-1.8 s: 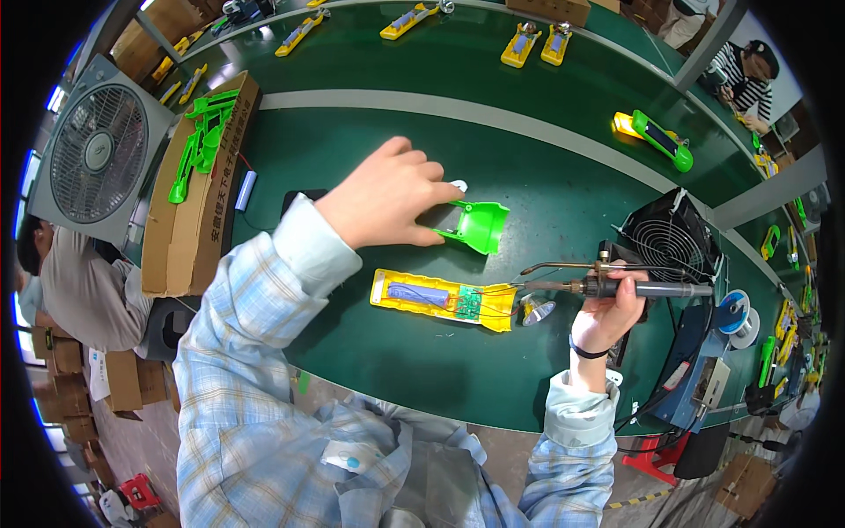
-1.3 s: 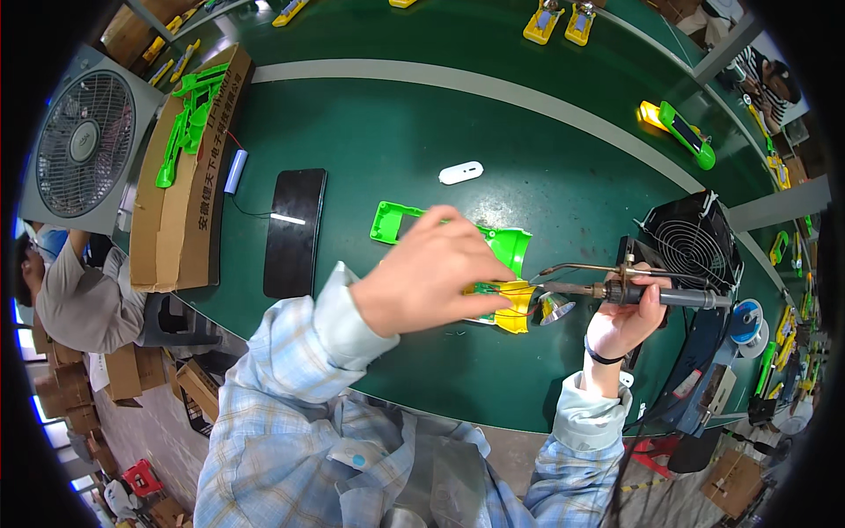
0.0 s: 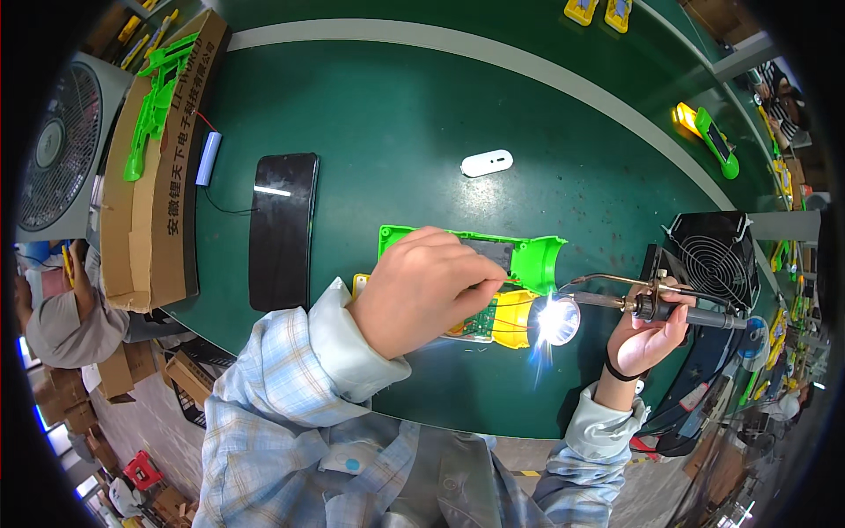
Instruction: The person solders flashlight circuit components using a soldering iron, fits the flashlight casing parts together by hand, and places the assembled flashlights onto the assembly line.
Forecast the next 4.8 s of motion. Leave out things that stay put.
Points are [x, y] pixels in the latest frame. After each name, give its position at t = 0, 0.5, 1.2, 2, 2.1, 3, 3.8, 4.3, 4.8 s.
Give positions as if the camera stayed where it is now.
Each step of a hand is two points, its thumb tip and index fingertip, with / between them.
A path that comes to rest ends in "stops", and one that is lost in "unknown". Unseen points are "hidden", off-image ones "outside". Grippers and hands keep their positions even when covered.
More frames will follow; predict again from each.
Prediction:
soldering iron: [654, 308] [628, 305] [620, 300] [589, 303] [574, 302] [558, 302] [552, 302] [559, 314] [555, 311]
left hand: [488, 284]/[493, 280] [481, 304]/[484, 297] [453, 317]/[467, 295] [439, 303]/[444, 301] [434, 307]/[440, 303] [425, 318]/[439, 300] [426, 314]/[438, 299] [441, 319]/[431, 309] [430, 316]/[442, 301]
right hand: [684, 309]/[665, 298] [667, 305]/[644, 294] [663, 301]/[636, 289] [627, 308]/[621, 295] [607, 303]/[605, 288] [588, 302]/[587, 294] [582, 307]/[582, 297] [590, 338]/[595, 303] [585, 330]/[589, 298]

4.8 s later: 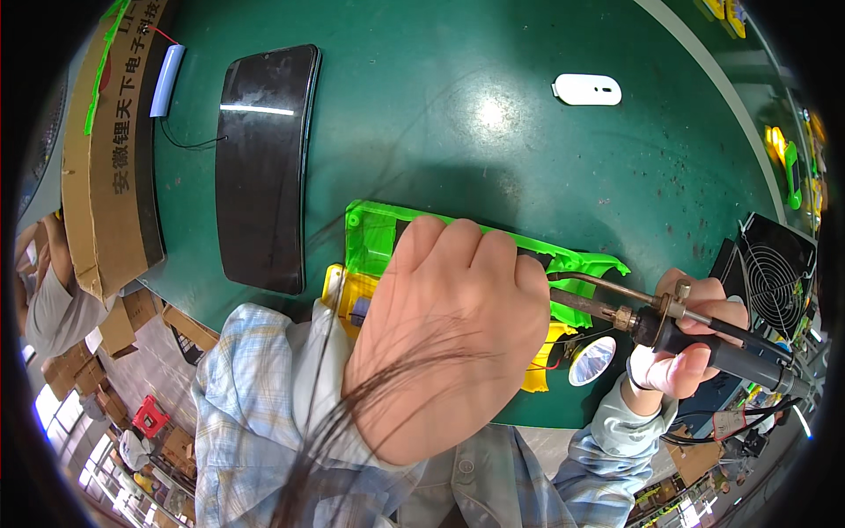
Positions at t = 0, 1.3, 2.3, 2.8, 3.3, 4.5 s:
soldering iron: [659, 331] [667, 342] [721, 352] [749, 297] [743, 306] [708, 312]
left hand: [486, 307]/[510, 291] [510, 300]/[536, 288] [522, 286]/[532, 272] [570, 362]/[586, 346] [400, 327]/[410, 318] [392, 282]/[402, 271]
right hand: [701, 383]/[693, 317] [702, 402]/[700, 335] [755, 401]/[747, 357] [775, 333]/[768, 309] [779, 339]/[767, 302] [711, 302]/[703, 285]

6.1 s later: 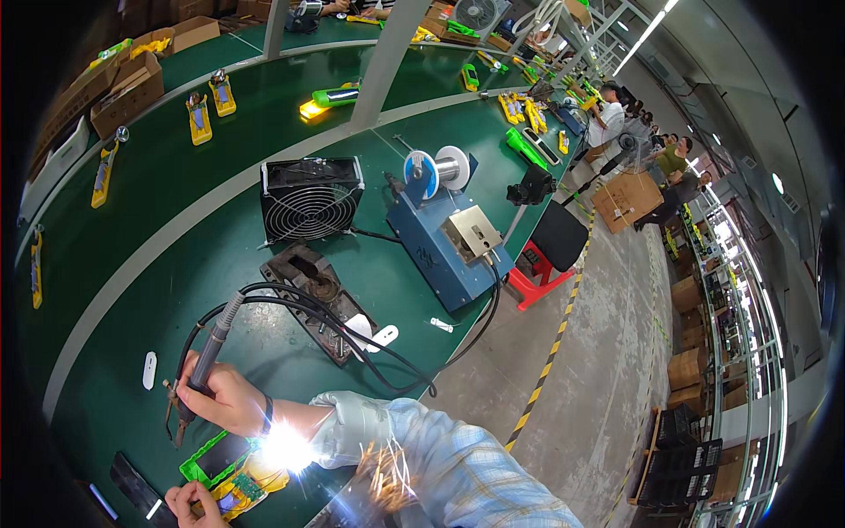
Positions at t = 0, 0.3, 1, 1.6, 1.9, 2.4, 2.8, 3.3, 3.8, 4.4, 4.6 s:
soldering iron: [199, 378] [205, 376] [228, 419] [217, 412] [201, 410] [197, 392] [203, 399] [207, 394] [235, 424] [231, 411] [233, 419]
left hand: [199, 486]/[191, 484] [199, 487]/[200, 486] [225, 492]/[218, 491] [211, 497]/[207, 491] [190, 505]/[186, 505] [189, 492]/[182, 489] [190, 492]/[185, 494] [196, 491]/[186, 485] [212, 489]/[211, 487] [210, 493]/[206, 489] [216, 496]/[212, 495]
right hand: [185, 394]/[188, 394] [189, 395]/[193, 393] [222, 408]/[234, 402] [209, 393]/[216, 386] [189, 435]/[192, 431] [189, 423]/[199, 418] [191, 429]/[201, 425] [195, 423]/[206, 420] [229, 423]/[233, 409] [227, 393]/[236, 384] [230, 402]/[236, 391]

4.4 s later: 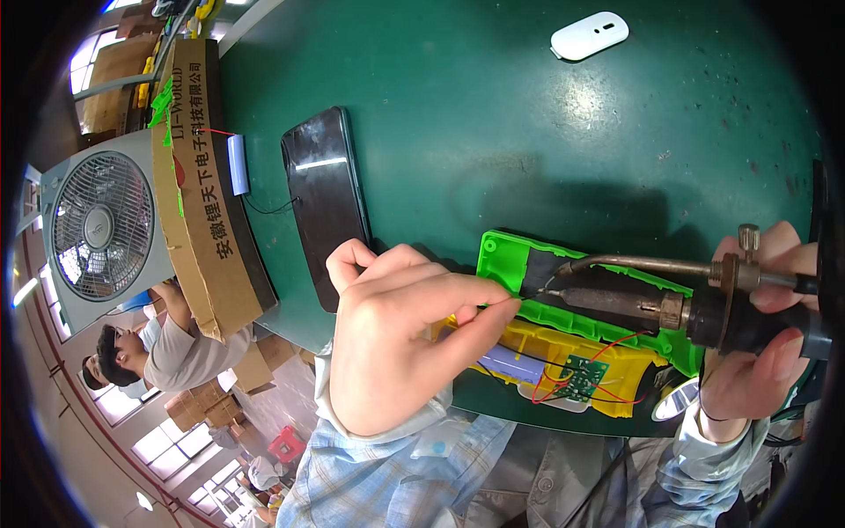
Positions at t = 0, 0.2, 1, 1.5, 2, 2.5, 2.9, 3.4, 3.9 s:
soldering iron: [723, 318] [705, 322] [688, 336] [684, 323] [673, 327] [683, 326] [673, 327] [685, 327] [685, 335]
left hand: [480, 314]/[482, 309] [480, 319]/[478, 318] [490, 313]/[480, 318] [487, 311]/[474, 321] [483, 313]/[473, 323] [482, 308]/[471, 319] [482, 308]/[474, 318] [484, 313]/[475, 319] [491, 316]/[482, 324]
right hand: [795, 359]/[771, 305] [777, 363]/[760, 308] [730, 380]/[724, 304] [728, 352]/[722, 300] [712, 368]/[716, 292] [731, 368]/[725, 299] [716, 367]/[717, 296] [739, 363]/[726, 292] [732, 367]/[723, 317]

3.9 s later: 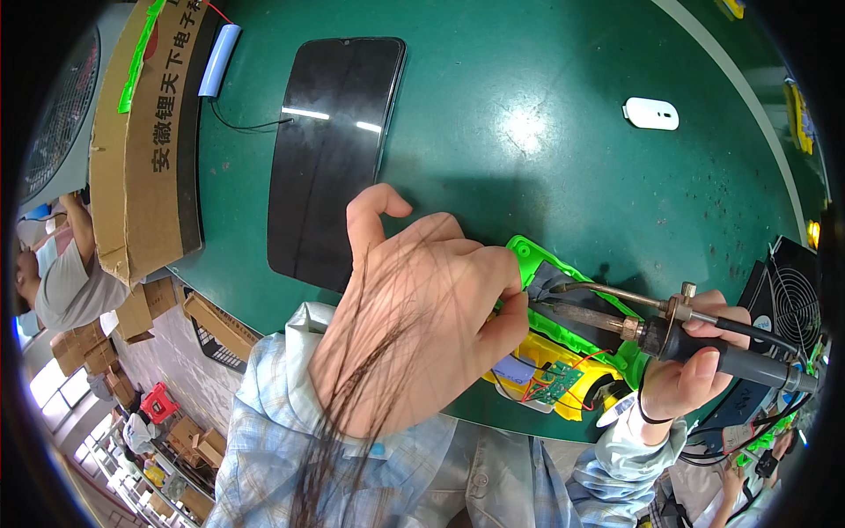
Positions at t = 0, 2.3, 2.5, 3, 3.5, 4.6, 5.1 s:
soldering iron: [667, 339] [686, 274] [689, 271] [715, 248] [703, 225] [695, 255] [714, 290]
left hand: [495, 297]/[488, 303] [437, 258]/[423, 230] [443, 205]/[425, 202] [393, 201]/[416, 200] [293, 290]/[296, 278] [633, 258]/[654, 245] [734, 400]/[771, 443]
right hand: [709, 360]/[690, 332] [674, 301]/[655, 297] [678, 299]/[659, 290] [695, 268]/[666, 257] [703, 218]/[680, 206] [695, 250]/[676, 245] [720, 290]/[706, 278]

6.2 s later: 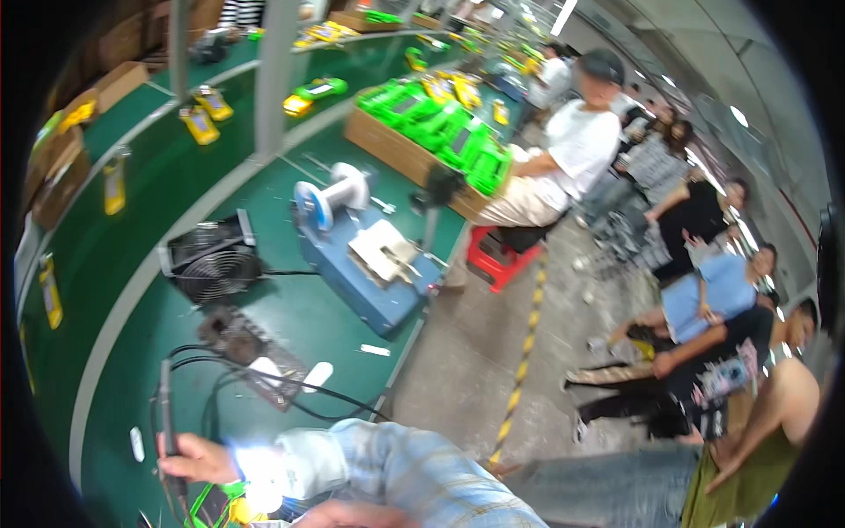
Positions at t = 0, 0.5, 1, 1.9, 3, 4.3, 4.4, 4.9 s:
soldering iron: [170, 442] [213, 438] [190, 411] [200, 403] [185, 403] [221, 427] [216, 435] [220, 426]
green flashlight casing half: [211, 506] [211, 506] [211, 506] [229, 515] [244, 519] [93, 246] [95, 254] [120, 231]
yellow flashlight body with circuit board and lamp: [242, 513] [242, 513] [242, 513] [242, 513] hidden [100, 292] [104, 292] [115, 231]
left hand: outside/[396, 517] outside [182, 503]/[168, 484] outside/[211, 509] outside/[216, 516] [107, 258]/[93, 259] [105, 271]/[88, 274] [132, 255]/[109, 244]
right hand: [168, 464]/[167, 459] [203, 436]/[203, 434] [184, 409]/[183, 402] [192, 396]/[192, 395] [172, 415]/[175, 418] [201, 443]/[201, 441] [202, 450]/[197, 443] [208, 434]/[209, 425]

